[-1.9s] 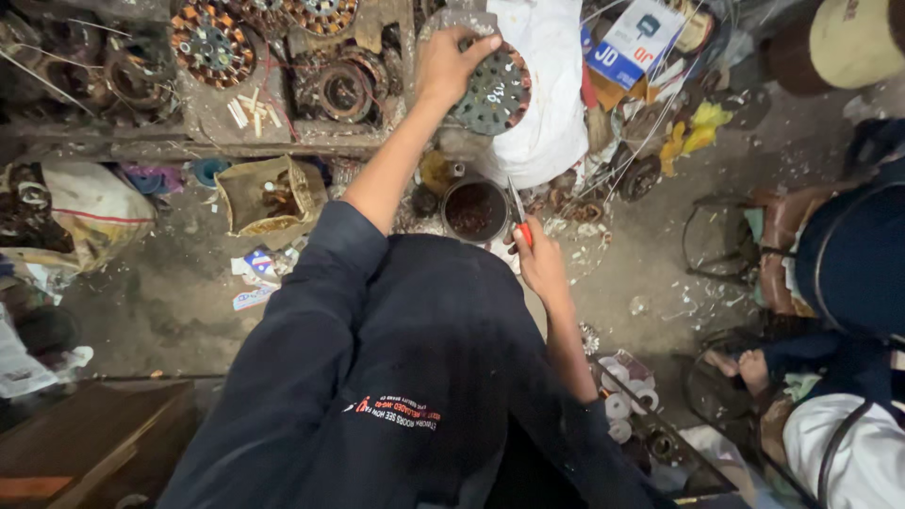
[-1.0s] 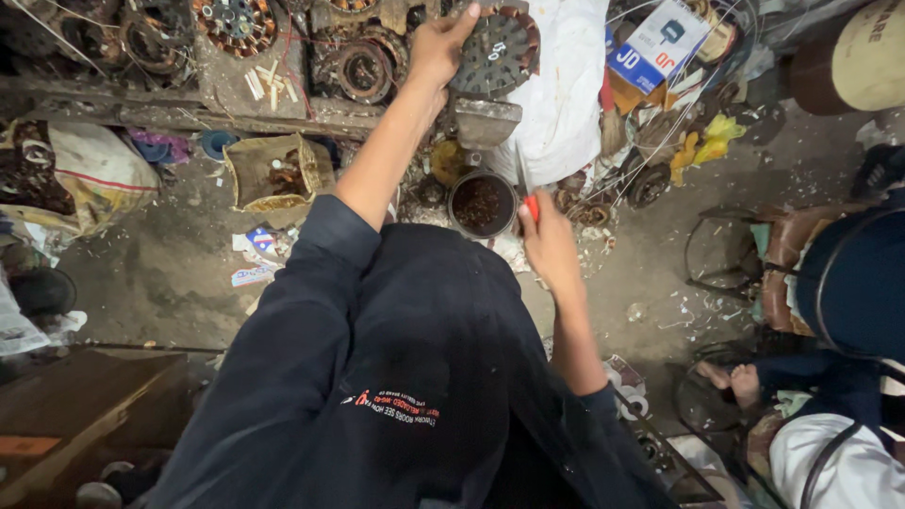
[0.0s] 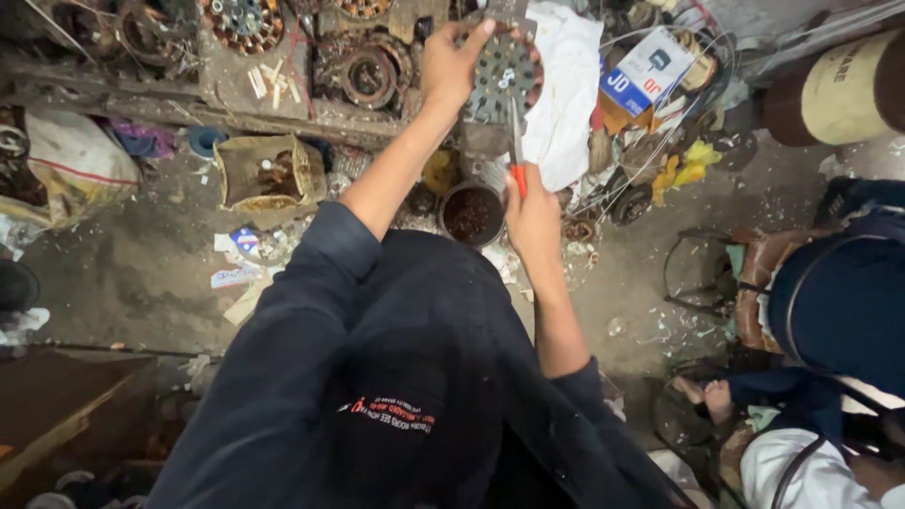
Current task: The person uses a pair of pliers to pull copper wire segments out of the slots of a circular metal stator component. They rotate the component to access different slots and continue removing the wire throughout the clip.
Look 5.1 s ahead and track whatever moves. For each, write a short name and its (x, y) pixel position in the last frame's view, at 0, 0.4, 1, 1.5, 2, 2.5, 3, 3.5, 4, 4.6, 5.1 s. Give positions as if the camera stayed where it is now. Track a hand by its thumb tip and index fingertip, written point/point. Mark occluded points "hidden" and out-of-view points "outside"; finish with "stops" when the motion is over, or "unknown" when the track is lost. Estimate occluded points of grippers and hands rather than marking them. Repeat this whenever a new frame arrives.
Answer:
round slotted metal stator: (499, 78) (493, 92) (492, 99) (493, 102) (490, 113) (494, 105) stops
red-handled long-nose pliers: (518, 164) (542, 214) (530, 191) (538, 178) (519, 186) (516, 191) (522, 176) (503, 171) (524, 290) (541, 293) (536, 222)
left hand: (489, 23)/(478, 27) (506, 44)/(490, 39) (510, 55)/(491, 32) (516, 54)/(499, 46) (519, 66)/(504, 54) stops
right hand: (511, 176)/(515, 168) (533, 218)/(537, 215) (526, 200)/(534, 187) (538, 196)/(546, 183) (521, 192)/(531, 183) (518, 194)/(502, 192) (513, 182)/(515, 169) (512, 186)/(513, 173) (513, 276)/(515, 273) (538, 274)/(532, 275) (532, 229)/(534, 230)

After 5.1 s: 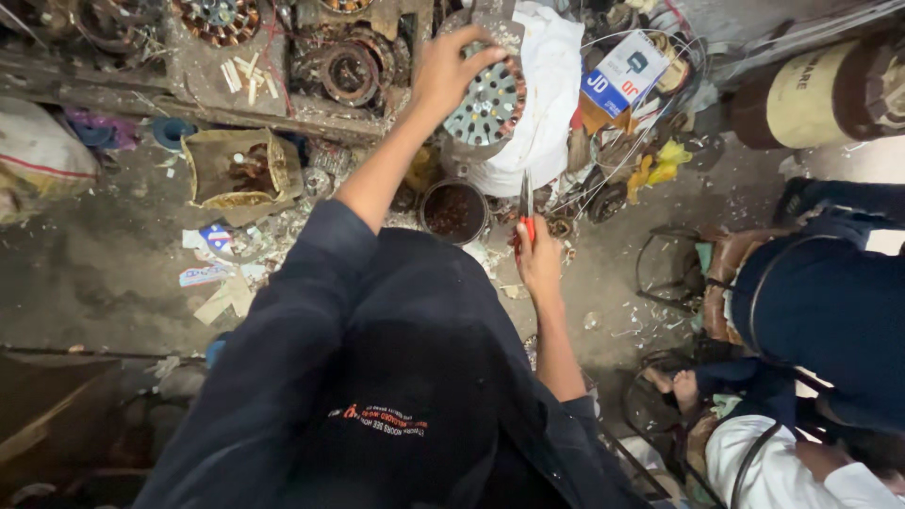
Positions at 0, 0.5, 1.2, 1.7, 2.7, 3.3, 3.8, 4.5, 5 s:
red-handled long-nose pliers: (526, 219) (523, 194) (511, 196) (508, 190) (515, 186) (518, 173) (502, 183) (505, 261) (492, 199)
left hand: (502, 53)/(495, 46) (519, 61)/(507, 52) (521, 65)/(508, 53) (521, 72)/(510, 58) (527, 76)/(518, 56) (526, 76)/(515, 57) stops
right hand: (523, 226)/(524, 227) (521, 201)/(526, 197) (510, 193)/(497, 196) (512, 190)/(496, 191) (504, 191)/(512, 186) (520, 185)/(525, 171) (508, 195)/(511, 181) (495, 261)/(497, 264) (483, 201)/(490, 200)

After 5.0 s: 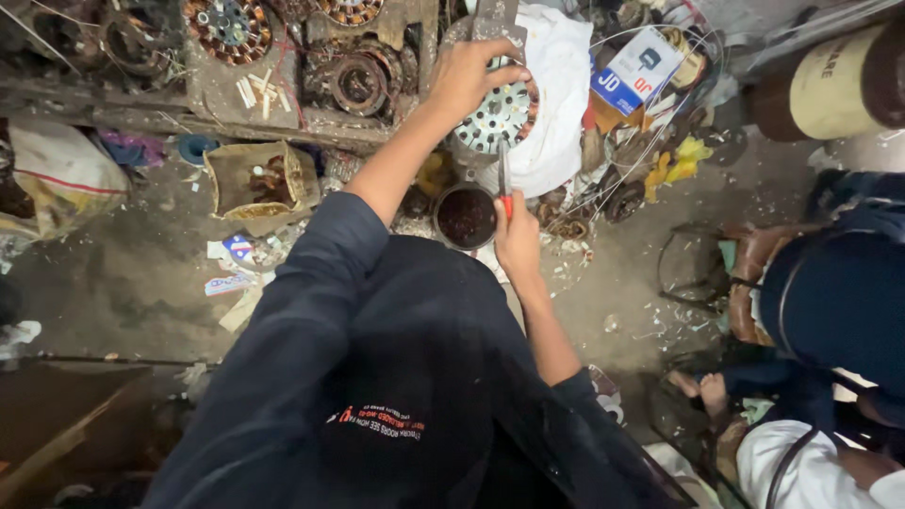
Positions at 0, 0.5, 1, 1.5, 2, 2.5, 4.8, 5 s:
round slotted metal stator: (495, 110) (506, 99) (493, 80) (480, 95) (485, 97) (486, 100) (492, 104) (491, 106)
red-handled long-nose pliers: (506, 195) (556, 218) (553, 222) (525, 216) (532, 179) (535, 165) (540, 205) (546, 184)
left hand: (525, 72)/(513, 53) (524, 61)/(510, 14) (475, 46)/(459, 24) (496, 37)/(475, 35) (502, 42)/(483, 37) (507, 44)/(486, 42) (528, 57)/(510, 50) (526, 58)/(507, 49)
right hand: (497, 197)/(504, 196) (551, 227)/(553, 228) (545, 219)/(540, 230) (520, 219)/(522, 214) (529, 189)/(536, 181) (544, 180)/(551, 173) (539, 212)/(542, 214) (544, 194)/(548, 194)

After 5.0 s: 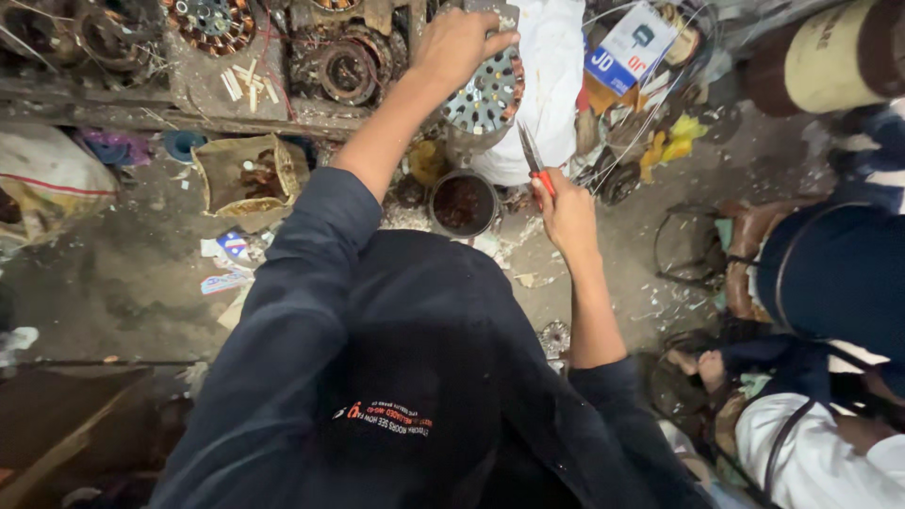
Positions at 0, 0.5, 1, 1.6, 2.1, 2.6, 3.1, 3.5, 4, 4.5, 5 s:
red-handled long-nose pliers: (537, 171) (548, 158) (525, 165) (524, 165) (522, 154) (521, 149) (521, 149) (515, 165) (512, 230) (529, 281) (533, 223)
left hand: (515, 38)/(495, 29) (516, 38)/(497, 30) (514, 38)/(492, 29) (517, 43)/(498, 35) (523, 49)/(502, 42) (522, 50)/(501, 43) (524, 57)/(507, 47) (522, 58)/(499, 50) unknown
right hand: (535, 180)/(539, 181) (545, 174)/(556, 169) (522, 165)/(522, 177) (525, 163)/(514, 171) (518, 163)/(528, 159) (519, 163)/(524, 151) (526, 159)/(528, 146) (513, 169)/(518, 161) (511, 230)/(507, 213) (519, 251)/(516, 252) (529, 219)/(524, 221)

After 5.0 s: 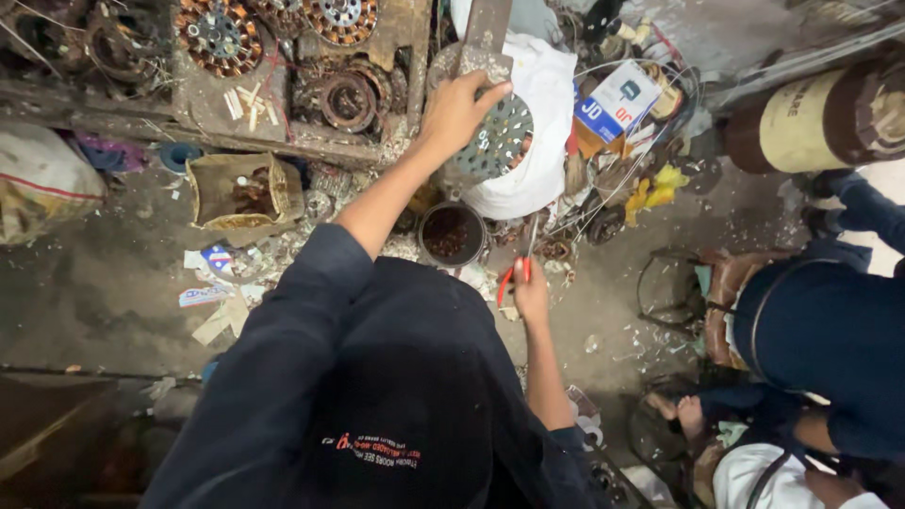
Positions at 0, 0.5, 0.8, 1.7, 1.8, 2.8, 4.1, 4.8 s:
round slotted metal stator: (491, 136) (490, 139) (489, 138) (481, 142) (479, 140) (477, 142) (474, 145) (487, 140)
red-handled long-nose pliers: (523, 263) (533, 222) (539, 215) (537, 210) (531, 212) (519, 221) (505, 209) (503, 264)
right hand: (519, 259)/(514, 261) (529, 225)/(535, 221) (539, 226)/(546, 214) (543, 225)/(544, 208) (538, 228)/(540, 210) (519, 223)/(509, 227) (500, 220)/(501, 223) (502, 281)/(504, 270)

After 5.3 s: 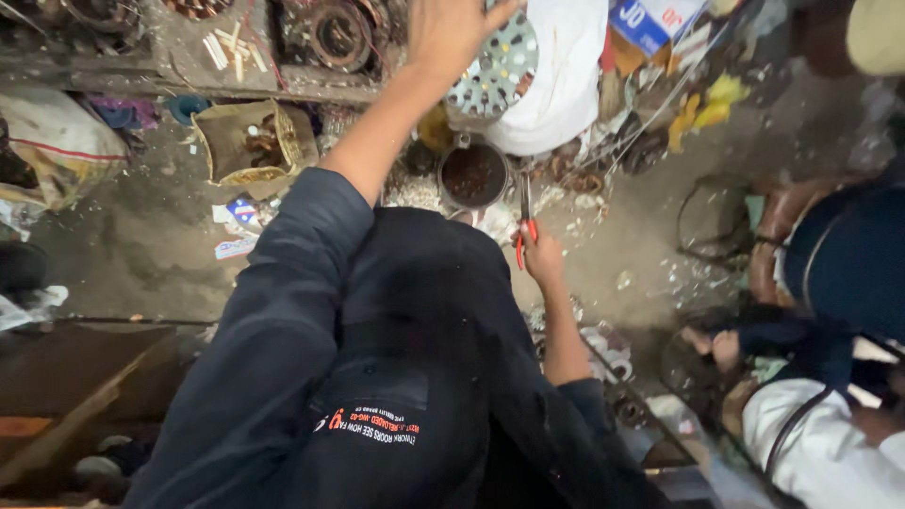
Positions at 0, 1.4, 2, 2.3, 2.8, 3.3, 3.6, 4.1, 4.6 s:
round slotted metal stator: hidden (496, 66) (487, 75) (488, 75) (493, 52) (528, 36) (510, 33) (465, 52) (423, 52)
red-handled long-nose pliers: (526, 223) (567, 119) (536, 148) (526, 129) (528, 251) (532, 303) (543, 269) (535, 268) hidden
right hand: (519, 225)/(522, 224) (583, 141)/(584, 135) (532, 154)/(528, 164) (533, 143)/(533, 128) (524, 258)/(523, 245) (522, 284)/(516, 288) (539, 254)/(532, 256) (525, 253)/(520, 255) unknown

